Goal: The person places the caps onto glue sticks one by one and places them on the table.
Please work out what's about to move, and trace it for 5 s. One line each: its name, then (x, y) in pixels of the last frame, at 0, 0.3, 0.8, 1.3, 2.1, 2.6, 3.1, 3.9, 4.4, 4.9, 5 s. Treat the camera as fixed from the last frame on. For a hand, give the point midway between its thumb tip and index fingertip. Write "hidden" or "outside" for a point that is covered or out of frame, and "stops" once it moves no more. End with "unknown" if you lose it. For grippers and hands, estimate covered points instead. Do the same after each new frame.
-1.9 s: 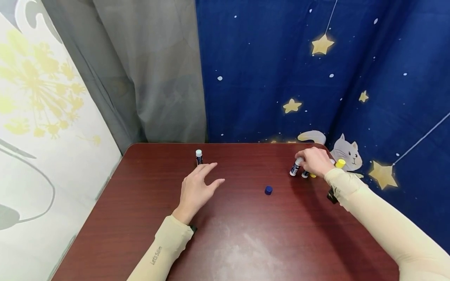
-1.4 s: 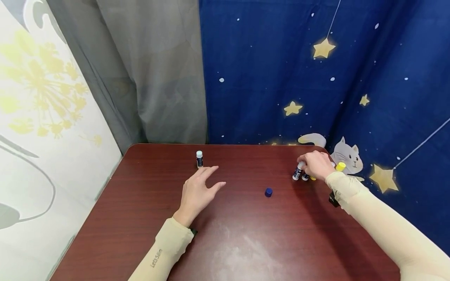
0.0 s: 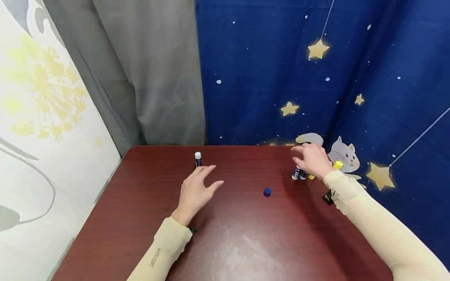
dark blue glue stick: (198, 160) (198, 160) (198, 160) (198, 160) (198, 160) (198, 160) (198, 158) (196, 159) (195, 155) (204, 163) (207, 165)
left hand: (215, 174) (216, 173) (216, 171) (219, 173) (223, 177) (200, 158) (197, 155) (195, 159) (195, 157) (206, 163) (208, 165)
right hand: (289, 154) (286, 151) (275, 154) (251, 168) (242, 179) (249, 182) (254, 189) (262, 192) (260, 182) (258, 185) (259, 187)

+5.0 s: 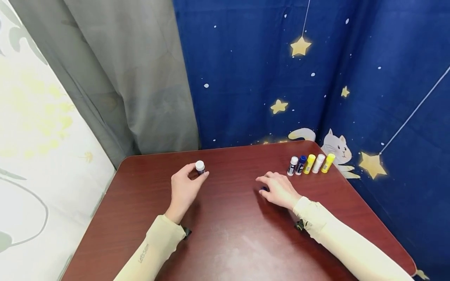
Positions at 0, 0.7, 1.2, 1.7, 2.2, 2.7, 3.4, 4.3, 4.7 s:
dark blue glue stick: (200, 169) (204, 179) (206, 181) (206, 181) (208, 181) (210, 181) (216, 181) (223, 185) (223, 187)
blue glue stick cap: (264, 189) (264, 189) (264, 188) (260, 180) (260, 176) (262, 175) (249, 174) (238, 180) (235, 181)
left hand: (201, 170) (206, 180) (208, 181) (207, 181) (209, 182) (210, 180) (215, 180) (221, 186) (222, 187)
right hand: (254, 186) (257, 192) (257, 190) (253, 182) (253, 177) (255, 175) (241, 175) (230, 180) (228, 182)

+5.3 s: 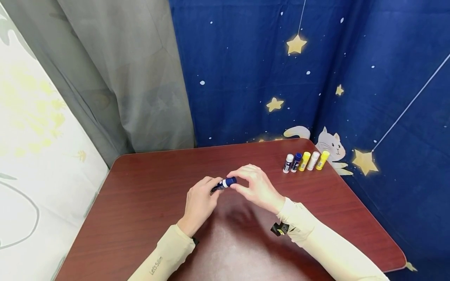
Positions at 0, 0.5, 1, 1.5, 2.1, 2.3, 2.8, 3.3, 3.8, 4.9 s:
dark blue glue stick: (220, 186) (220, 185) (221, 185) (222, 183) (223, 183) (222, 181) (221, 173) (237, 157) (259, 151) (278, 163)
blue glue stick cap: (231, 181) (229, 181) (229, 182) (228, 180) (228, 179) (228, 178) (230, 167) (246, 150) (264, 145) (280, 155)
left hand: (219, 187) (219, 186) (220, 185) (218, 183) (217, 182) (217, 181) (218, 174) (211, 173) (209, 172) (216, 172)
right hand: (224, 182) (223, 182) (223, 183) (222, 180) (223, 179) (222, 179) (225, 167) (241, 151) (259, 147) (276, 156)

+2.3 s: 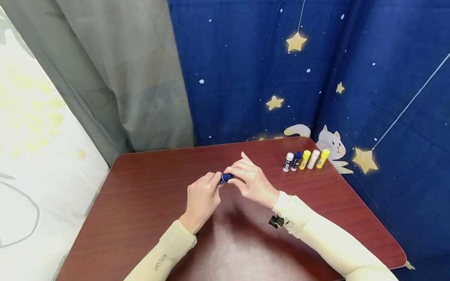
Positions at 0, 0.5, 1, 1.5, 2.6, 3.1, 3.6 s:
dark blue glue stick: (221, 180) (220, 172) (236, 155) (258, 150) (278, 161) stops
blue glue stick cap: (227, 177) (229, 166) (245, 149) (264, 143) (280, 153) stops
left hand: (217, 180) (217, 173) (210, 172) (208, 171) (215, 171) stops
right hand: (222, 177) (224, 166) (240, 150) (258, 145) (276, 154) stops

